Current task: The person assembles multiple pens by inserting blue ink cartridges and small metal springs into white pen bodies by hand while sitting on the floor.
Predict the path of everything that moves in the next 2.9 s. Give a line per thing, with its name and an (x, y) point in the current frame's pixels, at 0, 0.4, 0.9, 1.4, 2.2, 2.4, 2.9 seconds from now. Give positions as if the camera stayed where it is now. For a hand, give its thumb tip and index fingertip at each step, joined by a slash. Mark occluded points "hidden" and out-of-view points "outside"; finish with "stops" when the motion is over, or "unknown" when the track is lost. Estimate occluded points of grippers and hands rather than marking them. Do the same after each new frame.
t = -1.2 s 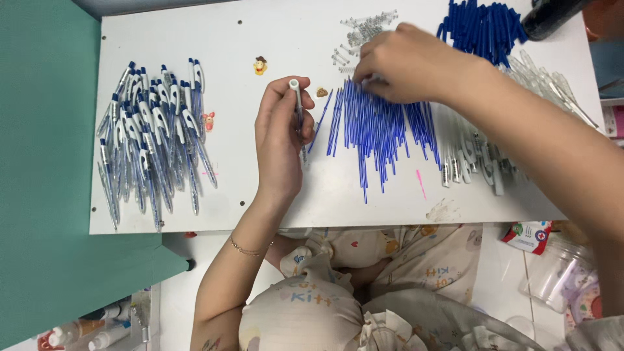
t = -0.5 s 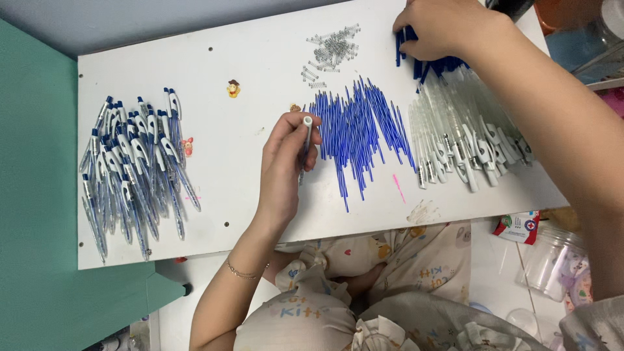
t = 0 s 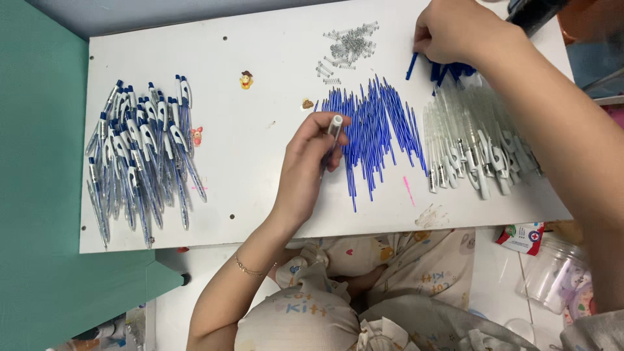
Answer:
clear pen body with white clip: (331, 139) (358, 138) (356, 139) (364, 143) (366, 146) stops
dark blue pen plunger: hidden hidden (399, 26) (356, 96) (361, 109) (361, 109) (354, 128)
left hand: (330, 137)/(349, 123) (363, 151)/(360, 133) (357, 146)/(348, 137) (368, 152)/(353, 143) (370, 157)/(358, 145) (369, 157)/(358, 147) (366, 160)/(355, 150)
right hand: (425, 46)/(421, 51) (428, 49)/(423, 38) (403, 23)/(404, 13) (355, 102)/(348, 53) (360, 118)/(358, 89) (360, 120)/(357, 92) (354, 128)/(348, 119)

